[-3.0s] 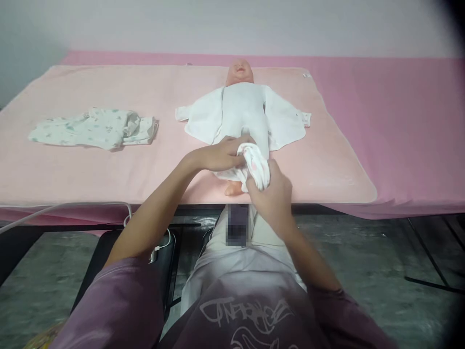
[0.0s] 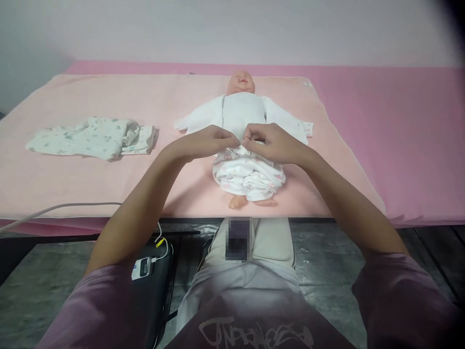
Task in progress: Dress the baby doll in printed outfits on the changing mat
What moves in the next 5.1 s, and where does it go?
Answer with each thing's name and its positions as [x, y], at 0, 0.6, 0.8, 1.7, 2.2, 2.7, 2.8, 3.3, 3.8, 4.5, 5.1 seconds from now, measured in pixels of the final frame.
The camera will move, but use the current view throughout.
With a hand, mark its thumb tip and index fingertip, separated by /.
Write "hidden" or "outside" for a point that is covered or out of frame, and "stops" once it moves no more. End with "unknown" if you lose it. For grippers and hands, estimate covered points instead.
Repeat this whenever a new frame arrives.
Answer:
white baby pants with pink print: [248, 174] [243, 160] [243, 164] [246, 158] [244, 153] [245, 152] [247, 155] [245, 150] [243, 142] [243, 150] [242, 148]
left hand: [230, 137]/[225, 139] [229, 122]/[236, 135] [226, 124]/[218, 135] [224, 105]/[236, 126] [229, 100]/[222, 117] [226, 103]/[225, 111] [229, 102]/[224, 112] [234, 93]/[224, 105] [216, 173]/[211, 160] [217, 214]/[216, 204] [245, 204]/[247, 200]
right hand: [241, 146]/[251, 147] [259, 117]/[268, 135] [252, 132]/[268, 134] [261, 107]/[261, 121] [254, 97]/[259, 110] [262, 98]/[265, 115] [258, 99]/[264, 113] [254, 91]/[262, 105] [235, 196]/[234, 190] [251, 205]/[247, 206] [271, 203]/[276, 202]

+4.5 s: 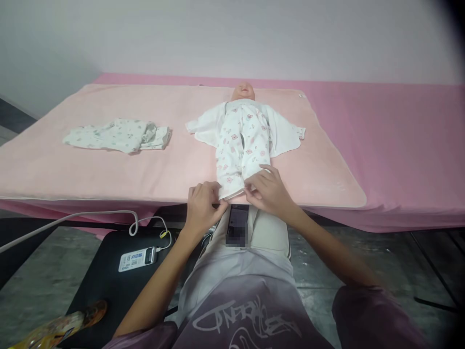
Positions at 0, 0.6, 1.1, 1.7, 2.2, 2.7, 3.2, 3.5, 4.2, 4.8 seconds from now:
left hand: [219, 200]/[218, 190] [243, 190]/[245, 186] [221, 200]/[222, 192] [235, 237]/[225, 222] [243, 244]/[228, 220] [244, 244]/[229, 220] [244, 244]/[229, 220] [244, 245]/[228, 220] [246, 238]/[232, 214] [247, 236]/[232, 212]
right hand: [248, 190]/[244, 191] [265, 191]/[269, 189] [265, 207]/[262, 202] [245, 202]/[248, 200] [252, 209]/[250, 207] [248, 213]/[251, 211] [247, 213]/[251, 211] [248, 212]/[251, 211] [248, 218]/[249, 223] [257, 222]/[255, 227]

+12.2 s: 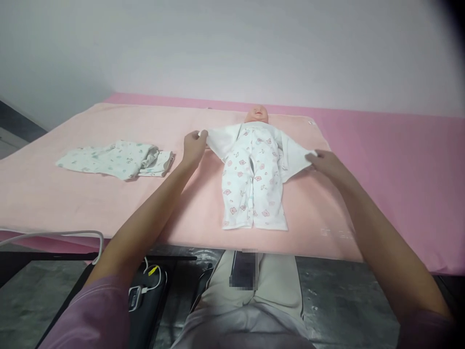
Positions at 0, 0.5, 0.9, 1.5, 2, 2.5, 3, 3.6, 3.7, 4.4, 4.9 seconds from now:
right hand: [305, 155]/[311, 161] [276, 170]/[280, 161] [279, 176]/[288, 178] [285, 181]/[302, 185] [261, 123]/[271, 128] [262, 128]/[269, 131] [263, 142]/[265, 142] [260, 140]/[263, 139] [260, 140]/[263, 138] [259, 141]/[266, 140] [266, 130]/[268, 136]

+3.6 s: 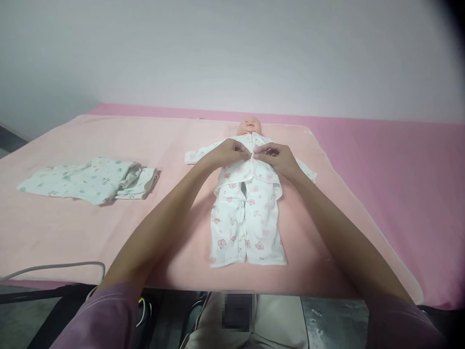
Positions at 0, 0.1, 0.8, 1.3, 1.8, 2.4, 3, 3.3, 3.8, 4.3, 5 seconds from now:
left hand: [249, 158]/[246, 161] [248, 157]/[248, 160] [258, 154]/[244, 161] [249, 153]/[247, 147] [253, 146]/[249, 148] [255, 143]/[244, 147] [257, 141]/[239, 146] [255, 142]/[241, 145] [259, 139]/[245, 144] [255, 138]/[242, 145] [250, 135]/[251, 135]
right hand: [253, 157]/[257, 154] [253, 157]/[256, 154] [252, 159]/[260, 156] [260, 145]/[262, 151] [255, 145]/[258, 145] [254, 144]/[256, 140] [253, 143]/[258, 136] [251, 143]/[261, 140] [254, 136]/[258, 147] [254, 134]/[258, 144] [256, 137]/[257, 137]

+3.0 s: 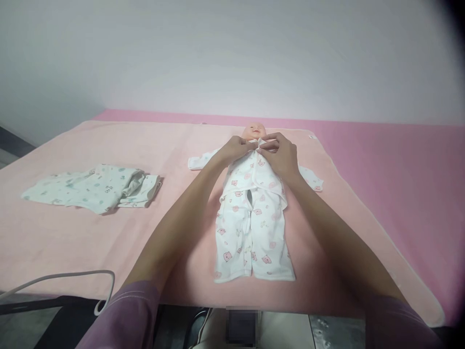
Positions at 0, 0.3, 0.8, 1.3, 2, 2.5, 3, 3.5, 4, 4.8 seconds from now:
left hand: [261, 147]/[243, 152] [260, 148]/[245, 151] [264, 144]/[249, 150] [259, 144]/[246, 151] [254, 140]/[255, 140] [254, 138]/[257, 139] [258, 138]/[258, 142] [257, 140]/[254, 142] stops
right hand: [257, 148]/[262, 141] [256, 149]/[265, 145] [259, 142]/[262, 153] [259, 140]/[262, 150] [260, 143]/[261, 143] [256, 138]/[262, 136] [255, 142]/[261, 140] [254, 147]/[260, 139] stops

